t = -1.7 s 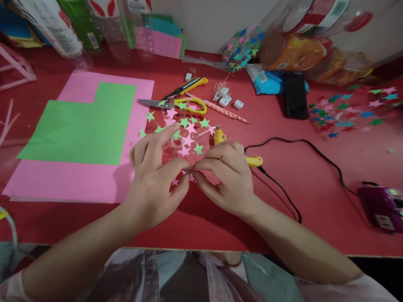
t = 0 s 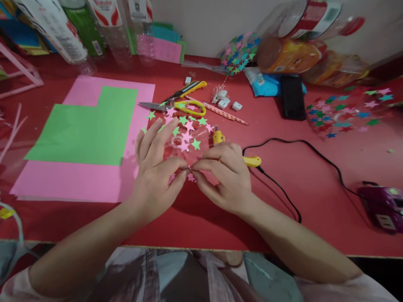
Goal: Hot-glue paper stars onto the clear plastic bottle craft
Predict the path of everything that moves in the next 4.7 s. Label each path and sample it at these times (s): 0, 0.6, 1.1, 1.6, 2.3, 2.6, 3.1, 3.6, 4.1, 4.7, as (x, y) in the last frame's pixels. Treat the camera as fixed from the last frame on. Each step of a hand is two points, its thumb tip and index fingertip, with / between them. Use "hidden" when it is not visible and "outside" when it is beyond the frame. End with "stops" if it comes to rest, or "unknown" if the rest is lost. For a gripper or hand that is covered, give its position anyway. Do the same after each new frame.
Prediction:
small pink paper star: (189, 168) (190, 167) (191, 166) (191, 165) (188, 160) (189, 157) hidden hidden hidden hidden
left hand: (183, 165)/(185, 168) (182, 162)/(183, 166) (185, 163)/(182, 167) (184, 161)/(183, 163) (179, 161)/(184, 164) (182, 164)/(186, 157) (171, 162)/(182, 153) (152, 136)/(147, 131) (174, 147)/(151, 113) (169, 141)/(156, 114)
right hand: (195, 168)/(193, 170) (196, 168)/(194, 171) (196, 168)/(194, 171) (196, 168)/(194, 170) (190, 162)/(190, 161) (192, 161)/(191, 162) (190, 176)/(187, 174) (218, 150)/(213, 138) (224, 148)/(205, 126) (233, 149)/(215, 133)

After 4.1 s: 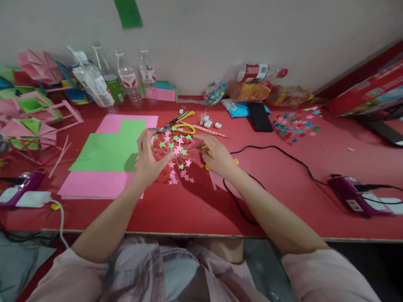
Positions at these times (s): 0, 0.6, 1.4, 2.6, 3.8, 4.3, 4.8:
small pink paper star: hidden hidden hidden (174, 181) (198, 163) hidden hidden
left hand: (173, 153)/(158, 133) (169, 149)/(161, 133) (157, 142)/(155, 135) (169, 158)/(170, 166) (178, 167)/(177, 175) (158, 141)/(156, 146) (171, 138)/(167, 140)
right hand: (207, 153)/(192, 139) (213, 153)/(199, 142) (188, 176)/(186, 175) (174, 183)/(179, 184) (201, 167)/(195, 164) (187, 164)/(188, 140) (189, 153)/(180, 143)

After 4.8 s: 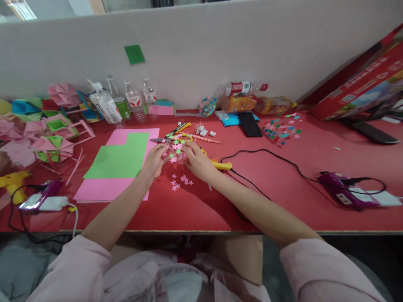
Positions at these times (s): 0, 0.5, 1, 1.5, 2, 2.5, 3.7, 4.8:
yellow hot glue gun: (213, 164) (213, 164) (206, 162) (209, 153) (198, 140) (205, 167) (207, 161) (200, 166)
small pink paper star: hidden hidden (159, 138) (162, 142) (158, 141) (190, 169) (172, 152) (173, 153)
left hand: (170, 145)/(167, 148) (160, 142)/(158, 144) (159, 136)/(158, 140) (161, 144)/(164, 147) (156, 142)/(160, 145) (190, 169)/(192, 172) (171, 155)/(172, 159) (170, 155)/(172, 159)
right hand: (187, 159)/(178, 150) (186, 161)/(177, 146) (218, 165)/(215, 160) (218, 160)/(214, 154) (196, 151)/(197, 144) (193, 170)/(197, 167) (198, 166)/(198, 168) (191, 171)/(194, 175)

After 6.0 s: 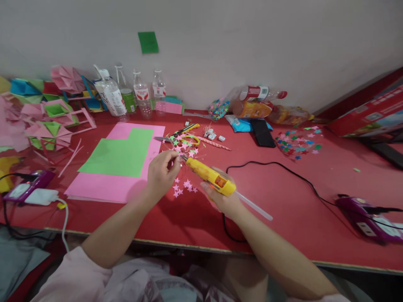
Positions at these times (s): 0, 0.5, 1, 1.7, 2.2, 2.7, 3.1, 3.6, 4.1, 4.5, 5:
yellow hot glue gun: (212, 176) (212, 176) (217, 165) (210, 166) stops
small pink paper star: (179, 156) (181, 156) (178, 154) (194, 175) (195, 171) (185, 168) (184, 170) (184, 171) (183, 172) (184, 170) (184, 168)
left hand: (177, 158)/(179, 162) (178, 161)/(181, 165) (174, 153)/(175, 159) (191, 174)/(187, 180) (183, 168)/(182, 174) (178, 168)/(180, 162) (177, 169)/(181, 164) (179, 171)/(181, 168) stops
right hand: (199, 179)/(202, 184) (199, 179)/(206, 183) (224, 174)/(221, 170) (197, 178)/(194, 180) (198, 173)/(196, 175) (185, 169)/(187, 173) (185, 168)/(185, 171) (187, 169)/(185, 171) (186, 170)/(184, 171) (188, 168)/(185, 170) (187, 166)/(186, 167)

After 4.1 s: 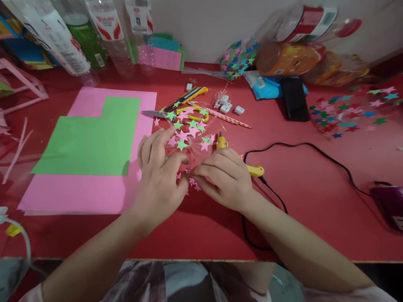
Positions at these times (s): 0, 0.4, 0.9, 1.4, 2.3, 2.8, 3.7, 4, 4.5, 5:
clear plastic bottle craft with paper stars: (186, 143) (187, 142) (188, 142) (187, 141) (191, 140) (194, 143) (191, 142) (192, 144) (187, 140) (186, 142)
left hand: (180, 169)/(185, 166) (184, 171)/(187, 167) (184, 168)/(187, 169) (183, 166)/(185, 168) (182, 153)/(174, 159) (184, 155)/(176, 161) (182, 156)/(179, 158) (184, 159)/(185, 158) (186, 159)/(186, 161) (184, 161)/(186, 164)
right hand: (194, 172)/(191, 173) (198, 168)/(192, 171) (197, 165)/(194, 167) (198, 166)/(197, 167) (226, 155)/(222, 157) (227, 154)/(222, 156) (223, 155)/(217, 157) (220, 161)/(212, 162) (191, 160)/(192, 159) (192, 163)/(192, 165)

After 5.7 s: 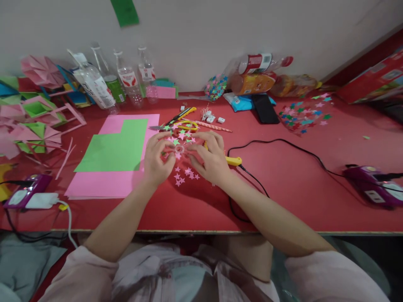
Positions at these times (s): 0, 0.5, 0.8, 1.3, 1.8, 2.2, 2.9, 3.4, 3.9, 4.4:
small pink paper star: hidden hidden hidden hidden hidden hidden hidden hidden (166, 190) (193, 165)
left hand: (170, 151)/(174, 150) (155, 132)/(155, 131) (154, 131)/(162, 138) (153, 129)/(164, 136) (148, 130)/(159, 135) (147, 128)/(155, 134) (175, 147)/(173, 152) (163, 139)/(162, 146) (169, 142)/(167, 149) (183, 156)/(180, 167)
right hand: (190, 154)/(187, 150) (194, 159)/(195, 128) (199, 157)/(194, 129) (198, 155)/(192, 132) (211, 146)/(204, 126) (193, 170)/(195, 172) (183, 175)/(188, 176) (177, 178)/(180, 180) (167, 191)/(170, 191) (195, 167)/(193, 170)

